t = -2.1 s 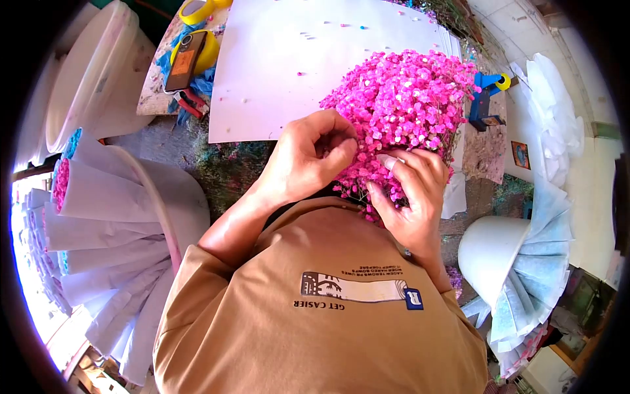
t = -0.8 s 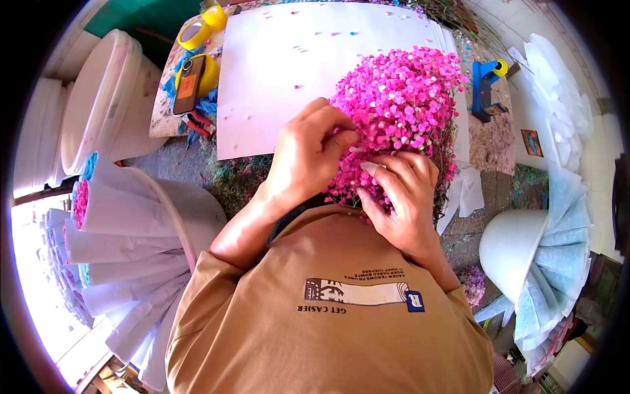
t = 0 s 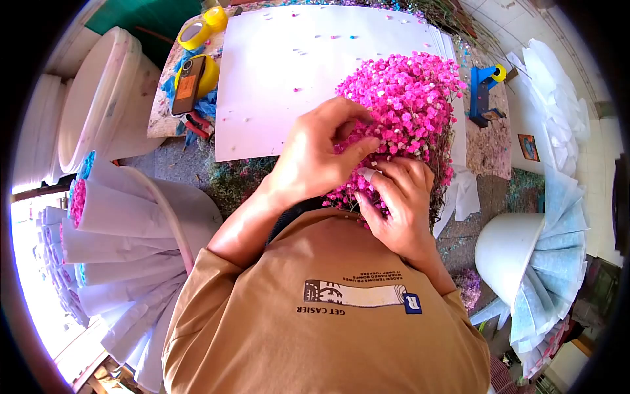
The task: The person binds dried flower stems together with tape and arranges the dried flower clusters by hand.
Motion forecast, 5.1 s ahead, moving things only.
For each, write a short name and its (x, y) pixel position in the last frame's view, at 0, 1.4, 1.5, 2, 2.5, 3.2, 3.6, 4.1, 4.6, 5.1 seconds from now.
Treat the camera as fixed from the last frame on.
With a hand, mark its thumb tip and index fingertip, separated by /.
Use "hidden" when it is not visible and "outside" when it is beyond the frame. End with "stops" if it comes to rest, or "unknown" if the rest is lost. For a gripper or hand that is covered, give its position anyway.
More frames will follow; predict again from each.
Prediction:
left hand: (367, 137)/(368, 121) (330, 91)/(339, 92) (341, 94)/(348, 95) (340, 103)/(345, 108) (357, 94)/(359, 94) (378, 101)/(378, 93) (368, 126)/(370, 116) (343, 104)/(347, 121) (363, 151)/(366, 136) (309, 128)/(311, 136)

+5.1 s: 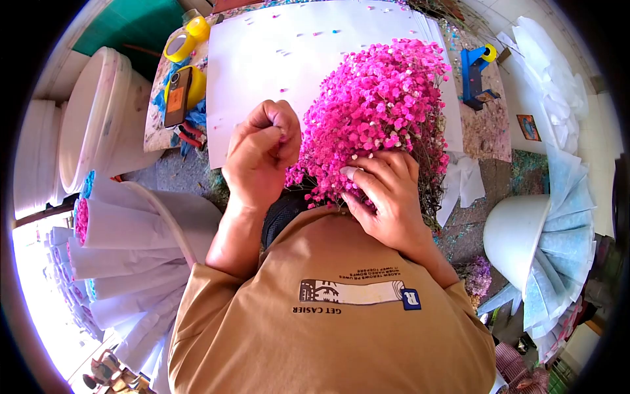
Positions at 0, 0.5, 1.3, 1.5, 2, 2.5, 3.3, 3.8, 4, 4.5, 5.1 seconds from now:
bunch of pink dried flowers: (374, 116) (377, 113) (388, 117) (390, 120) (395, 119) (400, 117) (408, 118) (396, 114) (394, 114) (393, 126) (396, 126)
small sprig with white buds: hidden hidden hidden hidden hidden hidden (413, 157) (410, 167) (415, 202) (286, 188) (327, 151)
left hand: (283, 129)/(287, 137) (347, 154)/(348, 144) (375, 158)/(372, 149) (350, 165)/(353, 173) (372, 193)/(377, 193) (412, 175)/(402, 174) (399, 164)/(397, 161) (403, 179)/(403, 176) (398, 207)/(394, 205) (312, 189)/(304, 187) (358, 153)/(358, 140)
right hand: (351, 195)/(352, 173) (350, 198)/(351, 181) (411, 172)/(413, 160) (413, 168)/(416, 156) (434, 151)/(445, 134) (429, 158)/(437, 144) (400, 181)/(408, 172) (408, 178)/(415, 171) (423, 168)/(428, 166) (420, 168)/(430, 155) (417, 166)/(422, 155)

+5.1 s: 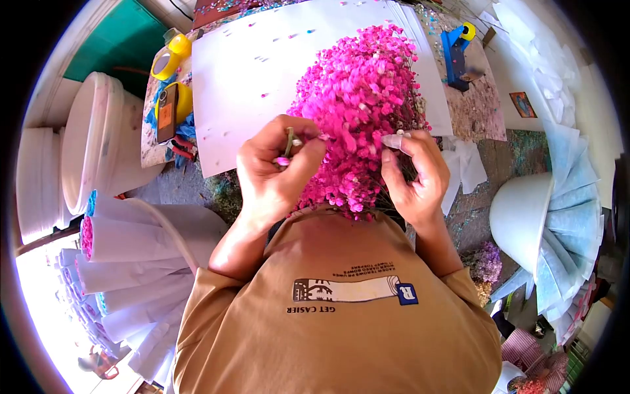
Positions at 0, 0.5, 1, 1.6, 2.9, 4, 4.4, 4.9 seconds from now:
bunch of pink dried flowers: (358, 112) (359, 109) (344, 112) (322, 117) (335, 112) (339, 110) (336, 109) (318, 115)
small sprig with white buds: (289, 146) (311, 164) (285, 188) (243, 149) hidden hidden hidden hidden
left hand: (321, 145)/(320, 131) (352, 158)/(348, 148) (319, 170)/(311, 163) (274, 139)/(275, 133) (301, 152)/(303, 134) (311, 130)/(305, 112) (299, 112)/(299, 104) (239, 175)/(234, 161)
right hand: (390, 151)/(392, 139) (389, 154)/(389, 142) (386, 156)/(383, 144) (347, 155)/(335, 128) (334, 161)/(330, 144) (337, 163)/(335, 144) (339, 161)/(338, 140) (303, 185)/(295, 160)

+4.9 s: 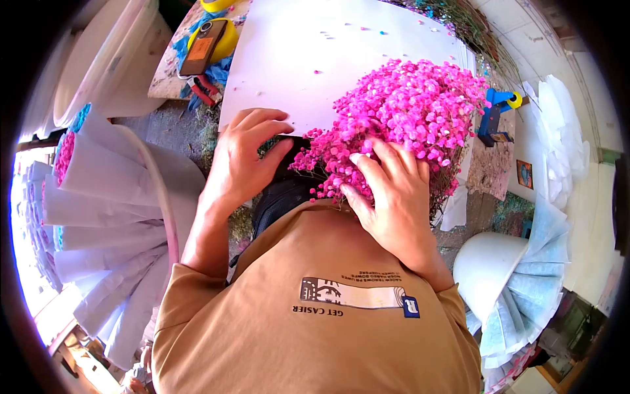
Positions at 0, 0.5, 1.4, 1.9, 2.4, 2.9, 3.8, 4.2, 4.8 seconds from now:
left hand: (284, 147)/(285, 129) (323, 156)/(335, 144) (347, 152)/(355, 143) (338, 139)/(349, 139) (343, 154)/(353, 147) (339, 161)/(332, 154) (347, 154)/(349, 140) (345, 154)/(350, 150) (352, 151)/(355, 143)
right hand: (356, 184)/(361, 158) (384, 211)/(390, 203) (364, 204)/(358, 200) (364, 208)/(356, 203) (361, 205)/(354, 200) (374, 200)/(374, 198) (369, 221)/(371, 221) (371, 217)/(371, 217) (367, 218)/(364, 218)

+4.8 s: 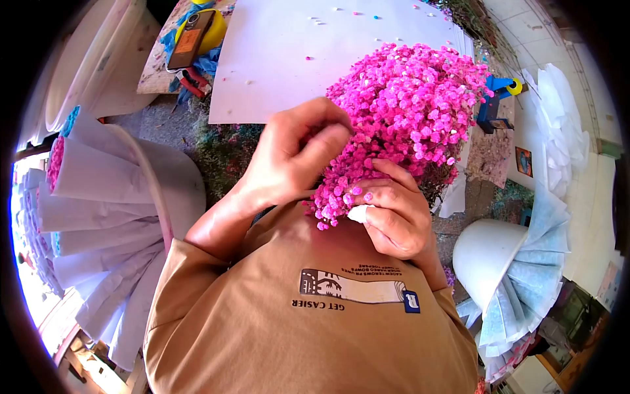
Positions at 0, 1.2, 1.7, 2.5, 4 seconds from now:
bunch of pink dried flowers: (404, 118) (394, 121) (396, 113) (394, 108) (383, 110)
left hand: (346, 139)/(348, 130) (321, 119)/(325, 131) (349, 125)/(352, 118) (337, 121)/(340, 112) (309, 83)/(318, 92)
right hand: (363, 210)/(360, 210) (368, 204)/(369, 207) (363, 198)/(361, 197) (363, 157)/(364, 134) (359, 166)/(361, 143)

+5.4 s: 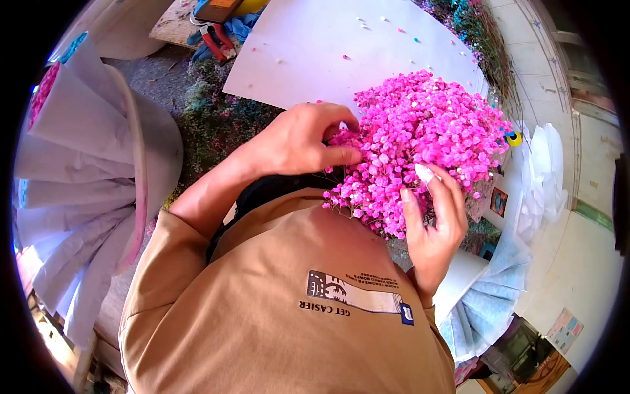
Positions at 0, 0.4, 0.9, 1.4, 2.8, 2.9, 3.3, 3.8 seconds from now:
left hand: (353, 150)/(352, 129) (323, 165)/(313, 147) (310, 162)/(306, 155) (310, 156)/(315, 146) (302, 148)/(298, 153) (316, 133)/(315, 138) (334, 136)/(336, 135) (351, 157)/(353, 149)
right hand: (405, 194)/(423, 169) (331, 236)/(336, 196) (332, 200)/(333, 172) (331, 204)/(328, 183) (332, 205)/(332, 183) (331, 206)/(330, 186) (338, 213)/(337, 195) (339, 218)/(339, 204)

